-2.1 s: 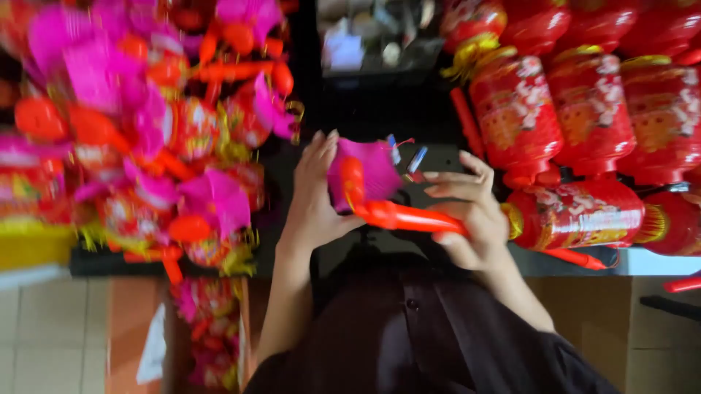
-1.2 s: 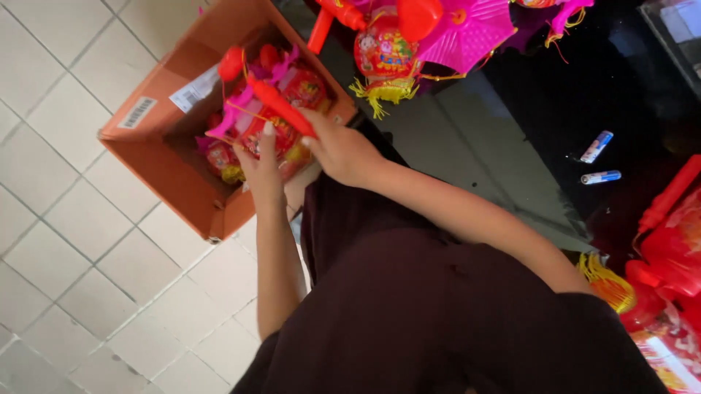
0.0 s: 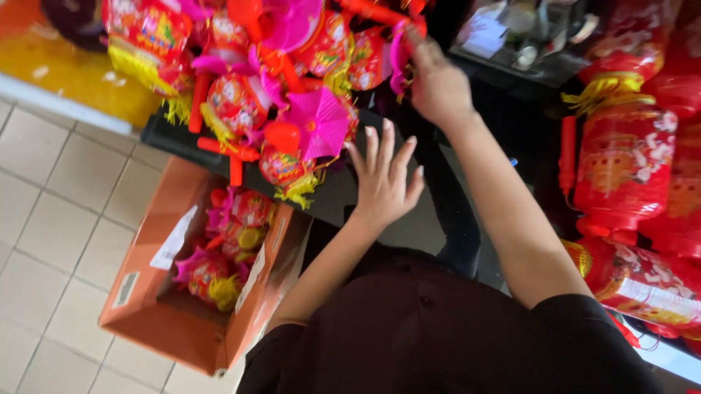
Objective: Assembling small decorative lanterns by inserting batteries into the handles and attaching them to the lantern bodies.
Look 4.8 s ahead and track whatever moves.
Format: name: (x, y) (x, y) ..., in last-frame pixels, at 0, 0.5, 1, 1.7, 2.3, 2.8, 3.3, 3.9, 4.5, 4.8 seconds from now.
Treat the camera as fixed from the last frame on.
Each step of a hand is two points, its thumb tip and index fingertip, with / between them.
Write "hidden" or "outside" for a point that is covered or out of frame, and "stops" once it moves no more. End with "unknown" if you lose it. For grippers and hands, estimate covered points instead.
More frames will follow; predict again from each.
small red lantern with pink roof and red handle: (375, 58) (417, 51) (481, 180) (493, 218) (527, 187) (496, 218) (462, 172) (474, 184) (492, 192) (510, 196)
left hand: (418, 169)/(411, 139) (397, 152)/(383, 126) (482, 225)/(458, 132) (486, 247)/(477, 188) (452, 227)/(454, 171) (487, 253)/(506, 175) (484, 201)/(469, 131) (480, 215)/(470, 157) (473, 190)/(456, 182) (472, 176)/(476, 194)
right hand: (421, 79)/(407, 26) (472, 67)/(465, 22) (560, 180)/(535, 150) (571, 222)/(550, 189) (609, 221)/(608, 179) (547, 207)/(550, 203) (518, 194)/(510, 182) (530, 195)/(539, 193) (475, 234)/(540, 180) (507, 242)/(552, 180)

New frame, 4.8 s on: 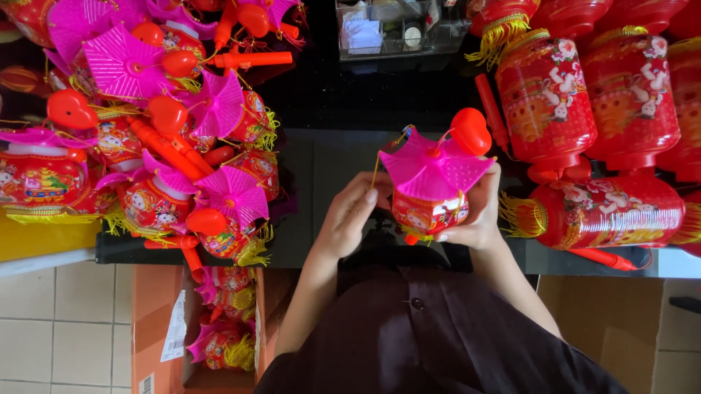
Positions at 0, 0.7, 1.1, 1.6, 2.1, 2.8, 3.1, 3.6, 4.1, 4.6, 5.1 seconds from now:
small red lantern with pink roof and red handle: (430, 188) (416, 218) (415, 182) (391, 163) (405, 168) (369, 152) (383, 165) (405, 196) (418, 206) (417, 188) (437, 162)
left hand: (375, 193)/(391, 205) (382, 193)/(386, 183) (386, 223)/(374, 149) (403, 209)/(366, 152) (417, 210)/(366, 154) (391, 194)/(347, 147) (396, 213)/(359, 155) (395, 244)/(380, 169) (418, 248)/(408, 165) (393, 218)/(393, 203) (379, 210)/(357, 163)
right hand: (435, 242)/(454, 165) (427, 268)/(481, 191) (416, 228)/(477, 174) (453, 185)/(434, 188) (425, 193)/(438, 186) (407, 210)/(409, 208) (426, 186)/(437, 158) (430, 208)/(472, 158) (410, 222)/(432, 177) (404, 240)/(410, 199) (427, 198)/(441, 164)

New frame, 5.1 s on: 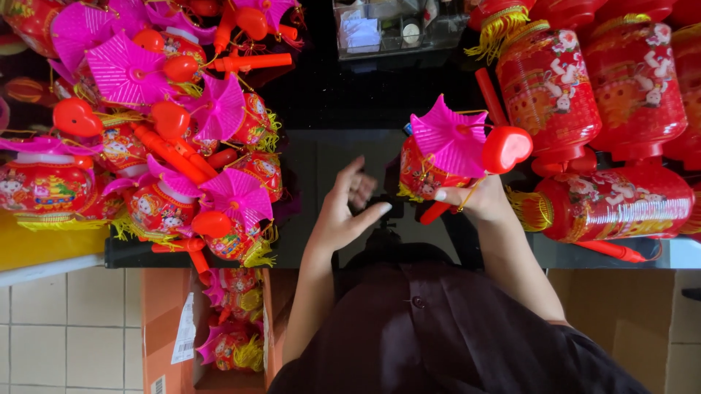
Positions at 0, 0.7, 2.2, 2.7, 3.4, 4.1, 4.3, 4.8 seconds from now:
small red lantern with pink roof and red handle: (440, 156) (444, 149) (380, 145) (351, 133) stops
left hand: (384, 207)/(360, 160) (406, 210)/(417, 200) (392, 181)/(365, 135) (376, 147)/(335, 131) (368, 146)/(331, 131) stops
right hand: (431, 193)/(445, 159) (424, 183)/(438, 156) (419, 170)/(418, 145) (440, 165)/(423, 149) (451, 151)/(418, 151) (446, 156)/(426, 154) stops

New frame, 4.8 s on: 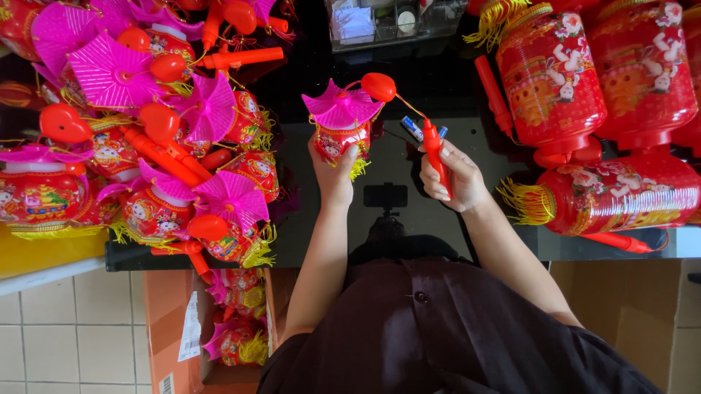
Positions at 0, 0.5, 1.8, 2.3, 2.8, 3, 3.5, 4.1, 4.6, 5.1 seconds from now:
small red lantern with pink roof and red handle: (343, 130) (344, 129) (353, 144) (386, 155) (387, 153) (394, 155) (398, 152) (402, 150) (398, 151) (396, 162)
left hand: (361, 146)/(324, 128) (361, 146)/(325, 127) (365, 164)/(338, 126) (372, 169)/(391, 145) (377, 165)/(393, 150) (388, 175)/(396, 153) (415, 194)/(393, 143) (402, 197)/(394, 210) (395, 197)/(391, 192) (381, 204)/(380, 196)
right hand: (444, 149)/(423, 149) (446, 146)/(423, 146) (449, 168)/(435, 151) (489, 143)/(455, 143) (470, 145)/(438, 146) (442, 180)/(423, 171) (446, 171)/(428, 158) (458, 155)/(440, 148) (458, 173)/(441, 161) (458, 189)/(435, 173)

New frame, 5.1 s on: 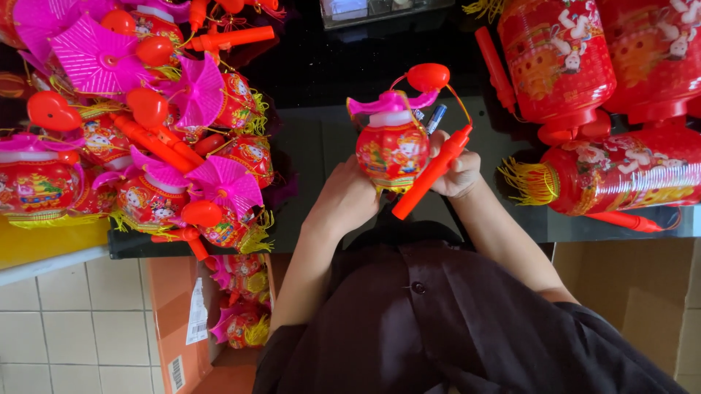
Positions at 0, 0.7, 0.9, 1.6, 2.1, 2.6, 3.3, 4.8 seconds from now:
small red lantern with pink roof and red handle: (391, 143) (382, 135) (371, 130) (373, 109) (358, 112) (370, 116) (366, 111) (373, 102)
left hand: (376, 188)/(376, 179) (381, 197)/(361, 116) (381, 160)/(371, 117) (388, 139)/(351, 92) (356, 143)/(348, 93) (352, 145)/(372, 104) (343, 138)/(359, 100) (371, 136)/(354, 78)
right hand: (455, 170)/(432, 155) (452, 171)/(422, 155) (441, 154)/(421, 140) (417, 180)/(380, 158) (431, 183)/(410, 185) (412, 187)/(379, 184) (446, 164)/(429, 165) (416, 184)/(389, 185)

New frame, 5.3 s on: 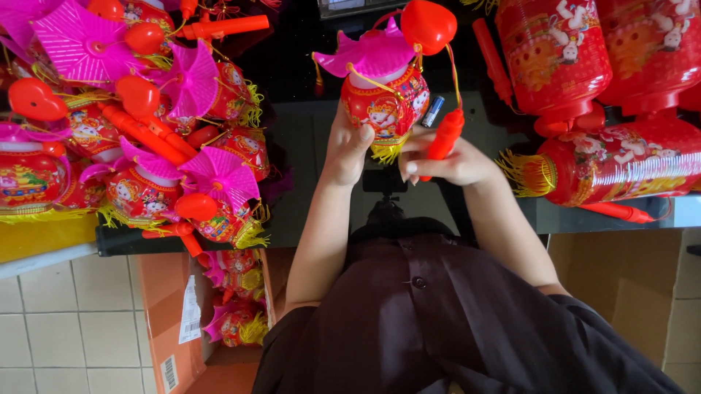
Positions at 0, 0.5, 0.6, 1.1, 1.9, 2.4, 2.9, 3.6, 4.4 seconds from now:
small red lantern with pink roof and red handle: (383, 93) (324, 125) (327, 126) (329, 134) (320, 130) (320, 132) (320, 140) (316, 137) (310, 135)
left hand: (373, 128)/(364, 72) (349, 131)/(311, 114) (352, 139)/(300, 118) (413, 127)/(404, 100) (394, 123)/(403, 108) (395, 115)/(400, 103) (389, 123)/(397, 113) (389, 119)/(393, 108) (392, 117)/(397, 107)
right hand: (412, 169)/(394, 155) (440, 120)/(409, 133) (442, 118)/(413, 130) (443, 128)/(421, 147) (416, 132)/(413, 153) (422, 147)/(425, 127) (439, 162)/(446, 151) (455, 149)/(455, 137) (451, 139)/(446, 132)

